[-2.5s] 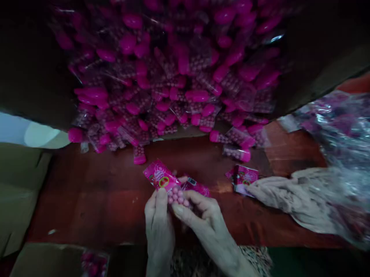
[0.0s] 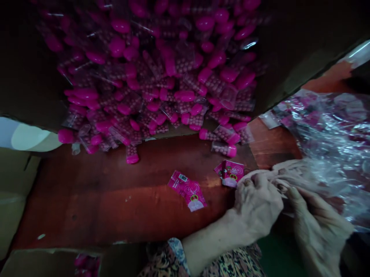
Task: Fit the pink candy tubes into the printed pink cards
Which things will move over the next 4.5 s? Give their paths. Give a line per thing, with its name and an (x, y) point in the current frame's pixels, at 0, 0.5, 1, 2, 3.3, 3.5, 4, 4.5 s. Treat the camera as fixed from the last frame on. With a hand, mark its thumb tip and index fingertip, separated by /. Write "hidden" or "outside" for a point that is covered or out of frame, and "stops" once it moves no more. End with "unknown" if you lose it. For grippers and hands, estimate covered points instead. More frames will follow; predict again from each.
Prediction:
pink candy tube: hidden hidden hidden hidden hidden hidden (217, 171) (190, 165)
printed pink card sleeve: (193, 195) (190, 190) (184, 184) (172, 185) (196, 166) (177, 163) (168, 162) (161, 163)
left hand: (267, 194)/(275, 185) (164, 174)/(167, 174) (177, 185)/(181, 199) (173, 187)/(171, 181) (192, 160)/(191, 158) (174, 157)/(173, 153) (159, 160)/(159, 158) (155, 162)/(155, 159)
right hand: (285, 186)/(285, 184) (193, 186)/(193, 178) (189, 191)/(181, 193) (181, 189)/(179, 204) (216, 144)/(215, 143) (193, 147)/(191, 137) (208, 166)/(215, 165) (184, 165)/(183, 150)

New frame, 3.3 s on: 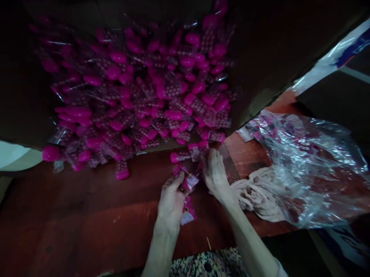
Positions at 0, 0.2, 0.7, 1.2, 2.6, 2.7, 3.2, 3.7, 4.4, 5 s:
pink candy tube: hidden hidden (205, 182) (180, 178) (176, 194) (177, 193) (197, 176) (198, 184) (189, 191) (190, 186)
printed pink card sleeve: (186, 178) (168, 176) (160, 175) (152, 177) (164, 169) (166, 168) (178, 154) (179, 159) (170, 171) (173, 175)
left hand: (183, 173)/(181, 171) (166, 171)/(165, 167) (151, 175)/(152, 172) (147, 177)/(147, 173) (161, 175)/(160, 174) (166, 175)/(163, 174) (193, 166)/(186, 159) (198, 169)/(197, 166) (187, 182)/(188, 183) (189, 186)/(190, 194)
right hand: (203, 156)/(202, 156) (183, 160)/(181, 150) (197, 178)/(203, 177) (175, 178)/(174, 163) (181, 196)/(177, 178) (183, 196)/(178, 178) (203, 180)/(217, 150) (204, 182)/(213, 151) (195, 192)/(201, 159) (192, 198)/(192, 171)

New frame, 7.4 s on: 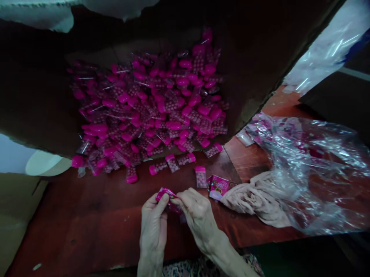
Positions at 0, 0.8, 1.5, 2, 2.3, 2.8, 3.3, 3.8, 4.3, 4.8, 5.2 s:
pink candy tube: (201, 177) (190, 187) (183, 191) (189, 191) (193, 193) (191, 195) (185, 194) (171, 197) hidden hidden hidden
printed pink card sleeve: (168, 198) (158, 183) (165, 177) (174, 170) (176, 176) (177, 176) (174, 177) (166, 193) hidden hidden hidden
printed pink card sleeve: (182, 215) (182, 215) (182, 215) (182, 215) (182, 215) (182, 215) (182, 215) (182, 215) (182, 215) (182, 215) (182, 204)
left hand: (170, 194)/(167, 192) (152, 178)/(151, 178) (165, 174)/(165, 175) (180, 174)/(181, 173) (184, 180)/(186, 177) (185, 182)/(190, 180) (178, 185)/(185, 184) (164, 204)/(173, 207) unknown
right hand: (175, 198)/(173, 209) (187, 192)/(191, 182) (183, 198)/(183, 183) (186, 197)/(186, 182) (189, 198)/(191, 185) (187, 201)/(190, 192) (183, 208)/(186, 189) (169, 211)/(188, 214) (243, 196)/(242, 195) (246, 193)/(241, 195) (187, 199)/(186, 197)

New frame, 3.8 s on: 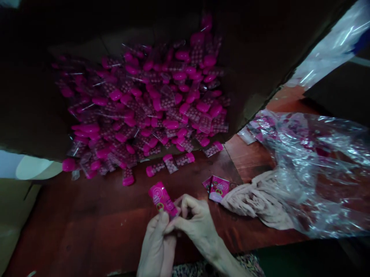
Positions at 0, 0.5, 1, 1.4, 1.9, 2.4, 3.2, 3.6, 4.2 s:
pink candy tube: (185, 159) (185, 159) (185, 159) (185, 159) (185, 159) (185, 159) (183, 159) (188, 176) (179, 199)
printed pink card sleeve: (183, 219) (183, 219) (183, 219) (180, 214) (178, 204) (180, 204) (163, 183) (158, 186) (160, 185)
right hand: (166, 219)/(187, 222) (245, 200)/(244, 198) (248, 196)/(243, 198) (186, 203)/(185, 201) (188, 203)/(186, 194) (186, 202)/(181, 205) (180, 164)/(181, 158) (188, 177)/(187, 168) (177, 198)/(177, 185)

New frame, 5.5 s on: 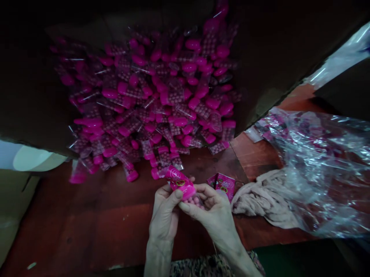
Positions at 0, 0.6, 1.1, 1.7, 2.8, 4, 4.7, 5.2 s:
pink candy tube: (193, 197) (189, 200) (190, 197) (190, 199) (184, 199) (187, 198) (184, 204) (183, 204)
printed pink card sleeve: (177, 179) (171, 179) (175, 179) (176, 181) (172, 184) (170, 186) (168, 198) (165, 197)
left hand: (184, 188)/(185, 182) (180, 183)/(182, 183) (185, 186)/(186, 184) (185, 189)/(187, 188) (177, 191)/(184, 186) (174, 193)/(176, 186) (154, 191)/(155, 198) (145, 191)/(151, 188)
right hand: (180, 203)/(185, 193) (181, 207)/(184, 202) (188, 202)/(185, 208) (187, 208)/(183, 202) (179, 201)/(176, 206) (184, 203)/(182, 183) (184, 204)/(175, 194) (183, 205)/(175, 192)

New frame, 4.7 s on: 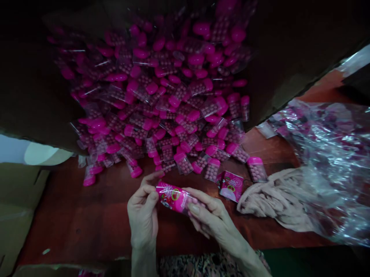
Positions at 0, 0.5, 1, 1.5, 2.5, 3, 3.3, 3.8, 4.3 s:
pink candy tube: (188, 203) (187, 203) (187, 201) (182, 204) (185, 199) (159, 216) hidden hidden hidden
printed pink card sleeve: (172, 196) (168, 195) (168, 188) (165, 190) (180, 193) (155, 212) hidden hidden hidden
left hand: (157, 190)/(158, 197) (148, 189)/(154, 186) (178, 196)/(177, 191) (176, 195)/(177, 193) (181, 200)/(181, 204) (155, 217)/(163, 218) unknown
right hand: (188, 203)/(179, 192) (187, 204)/(179, 190) (187, 209)/(186, 185) (184, 211)/(184, 183) (189, 210)/(187, 180) (183, 225)/(183, 189) (273, 203)/(264, 194) (232, 193)/(227, 189) (250, 196)/(239, 192)

